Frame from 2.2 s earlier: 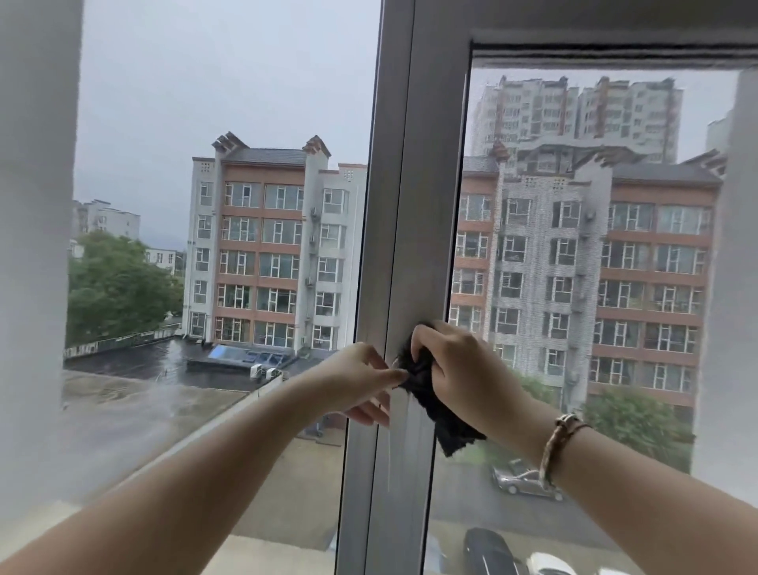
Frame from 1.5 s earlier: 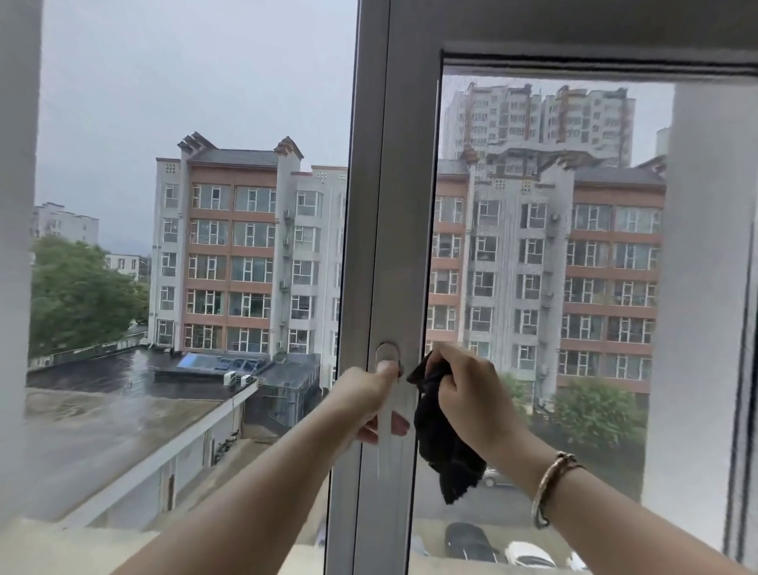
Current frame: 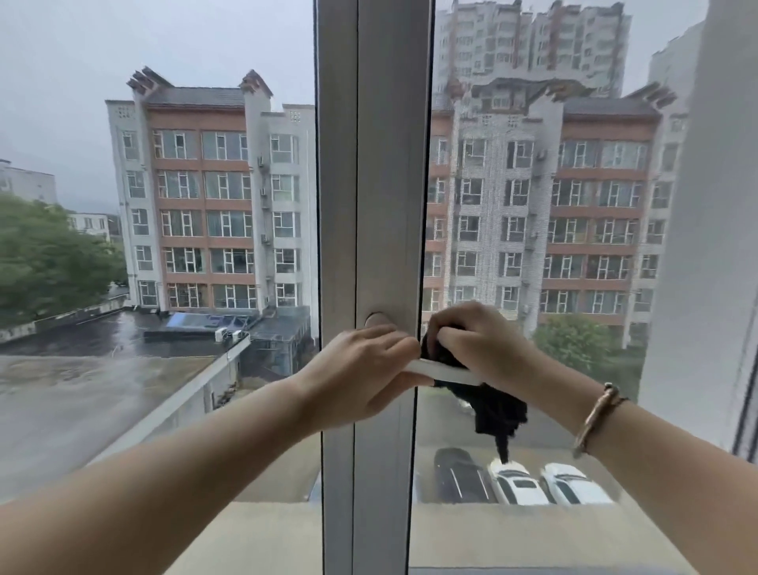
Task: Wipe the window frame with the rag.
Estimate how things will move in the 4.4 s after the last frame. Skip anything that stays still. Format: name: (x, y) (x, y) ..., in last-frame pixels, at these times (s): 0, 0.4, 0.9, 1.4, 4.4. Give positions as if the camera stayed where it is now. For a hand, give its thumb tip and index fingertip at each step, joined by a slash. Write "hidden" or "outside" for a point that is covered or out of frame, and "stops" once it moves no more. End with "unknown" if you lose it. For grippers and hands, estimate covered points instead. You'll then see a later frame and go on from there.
dark gray rag: (488, 401) (525, 439) (600, 516) hidden (748, 520)
white-framed window sash with handle: (568, 285) (672, 298) outside outside outside
left hand: (431, 369)/(407, 365) (461, 415)/(438, 379) (411, 355)/(412, 357) unknown
right hand: (444, 340)/(433, 360) (454, 350)/(465, 394) (512, 394)/(533, 458) unknown

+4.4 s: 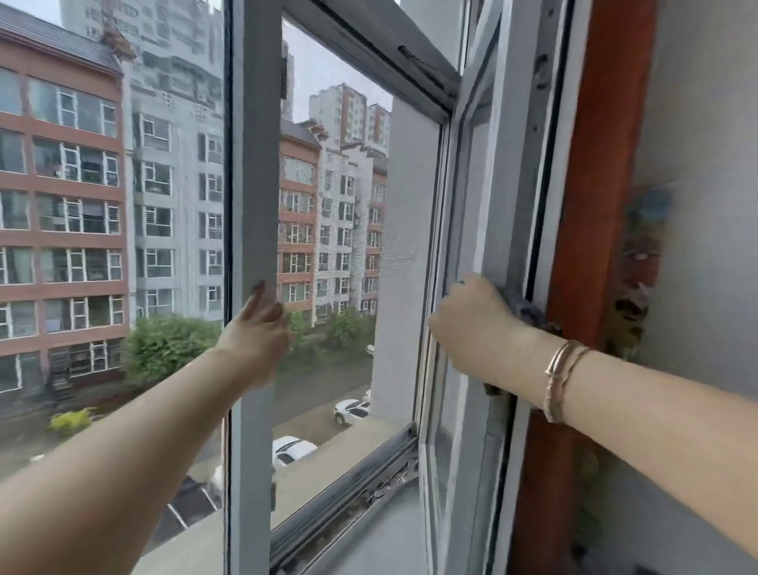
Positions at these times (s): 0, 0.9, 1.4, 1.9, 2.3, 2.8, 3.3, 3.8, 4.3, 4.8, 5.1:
dark gray rag: (523, 314) (448, 419) (439, 500) outside outside outside outside (418, 571) (421, 519) (422, 524) (422, 529)
white-framed window sash with handle: (488, 273) (536, 317) (519, 406) stops
left hand: (269, 340)/(286, 327) (282, 367)/(297, 339) (265, 464)/(290, 419) (273, 492)/(290, 454) outside/(325, 557) outside outside outside outside/(367, 548) stops
right hand: (457, 323)/(463, 335) (450, 467)/(457, 454) (440, 548)/(445, 532) outside outside outside outside outside/(417, 574) (408, 542)/(419, 522) (408, 553)/(420, 536) (405, 560)/(416, 543)

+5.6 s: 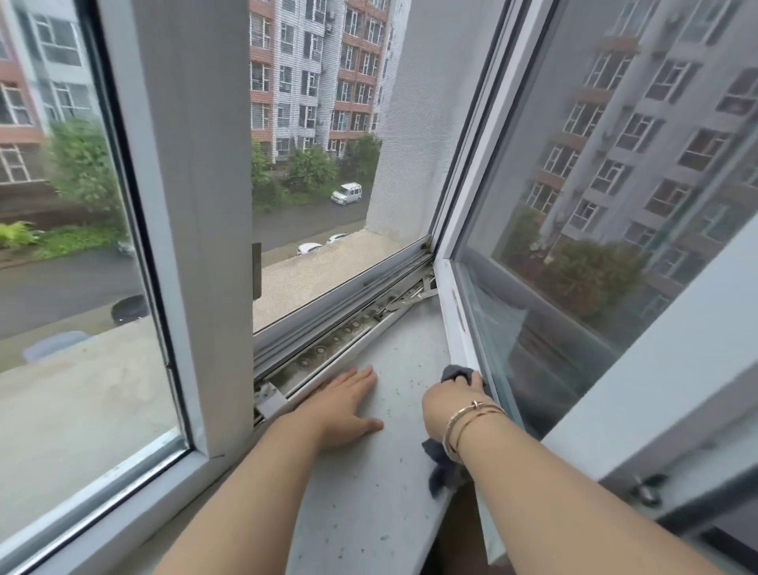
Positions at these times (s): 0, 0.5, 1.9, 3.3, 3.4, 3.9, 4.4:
dark gray rag: (443, 456) (406, 416) (438, 446) (494, 372) (528, 376) (495, 354) (492, 372)
white-framed window sash with handle: (598, 231) (598, 231) (598, 231) (598, 231) (598, 231) (655, 120) (627, 172)
left hand: (382, 417)/(374, 364) (352, 396)/(353, 380) (381, 322)/(353, 367) (473, 301)/(489, 270) (501, 302)/(518, 268) (487, 293)/(494, 278) (482, 333)/(491, 319)
right hand: (439, 416)/(438, 396) (405, 362)/(395, 333) (485, 329)/(509, 341) outside outside outside (739, 402)/(676, 423)

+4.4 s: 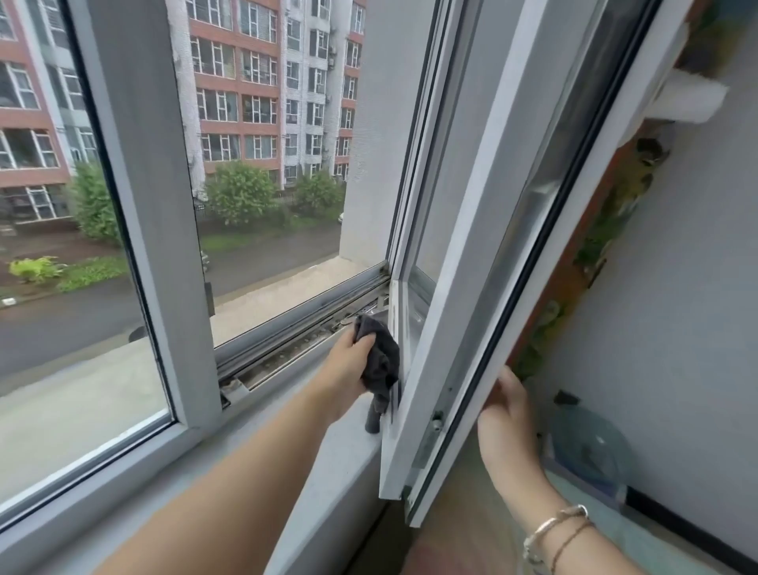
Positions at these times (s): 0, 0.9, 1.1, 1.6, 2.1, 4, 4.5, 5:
dark gray rag: (379, 362) (341, 358) (344, 346) (379, 347) (383, 337) (385, 325) (391, 303) (388, 298)
white-framed window sash with handle: (497, 213) (471, 291) stops
left hand: (372, 335)/(379, 325) (342, 333)/(352, 327) (347, 319)/(365, 324) (392, 333)/(394, 318) (393, 315)/(392, 314) (396, 306)/(393, 307) (393, 283)/(383, 283) (394, 275)/(389, 275)
right hand: (477, 365)/(464, 384) (347, 346)/(342, 325) (354, 318)/(356, 299) (340, 413)/(358, 388) (344, 393)/(351, 387) unknown

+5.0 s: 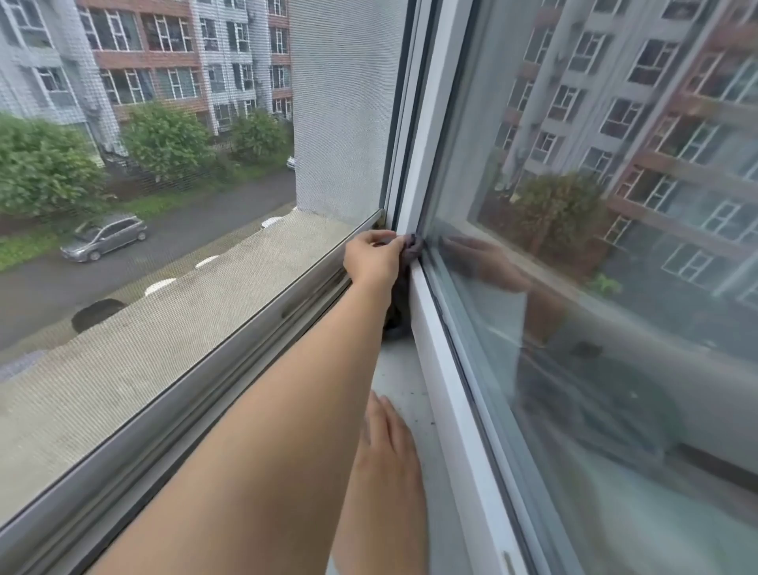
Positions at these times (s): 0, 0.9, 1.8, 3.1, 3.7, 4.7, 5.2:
dark gray rag: (402, 279) (415, 330) (450, 486) outside outside outside outside
left hand: (409, 236)/(397, 236) (426, 307)/(419, 298) (482, 461)/(457, 440) outside outside outside outside
right hand: (347, 461)/(336, 415) (347, 449)/(350, 410) outside/(383, 548) outside outside unknown

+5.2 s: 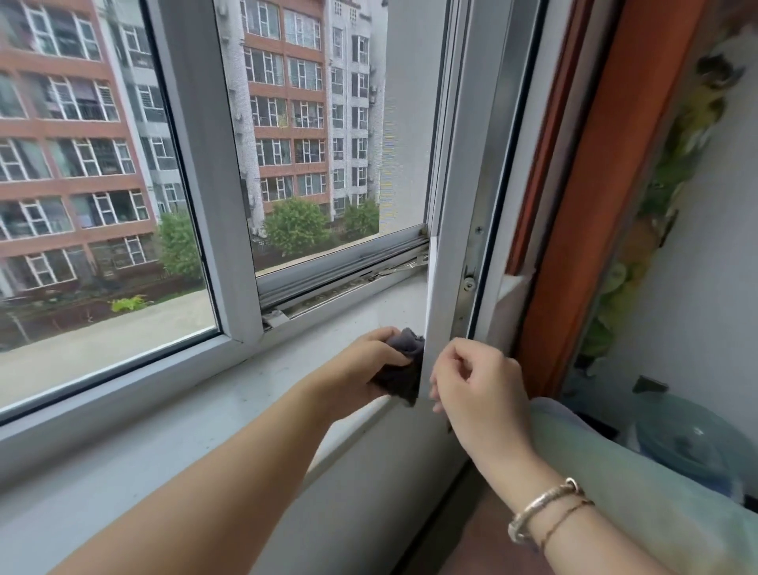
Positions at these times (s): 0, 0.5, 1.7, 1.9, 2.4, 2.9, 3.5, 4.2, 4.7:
dark gray rag: (403, 365) (367, 330) (208, 292) (213, 284) (224, 193) (241, 7) (229, 8) outside outside
white-framed window sash with handle: (486, 190) (494, 147) (355, 62) (362, 63) outside outside outside outside outside
left hand: (404, 369)/(413, 356) (354, 306)/(365, 292) (203, 252)/(216, 249) (204, 248)/(216, 239) (215, 148)/(226, 147) outside outside outside outside
right hand: (450, 360)/(445, 382) (474, 324)/(473, 305) (274, 274)/(284, 249) (282, 268)/(285, 245) (278, 122)/(274, 136) outside outside outside outside

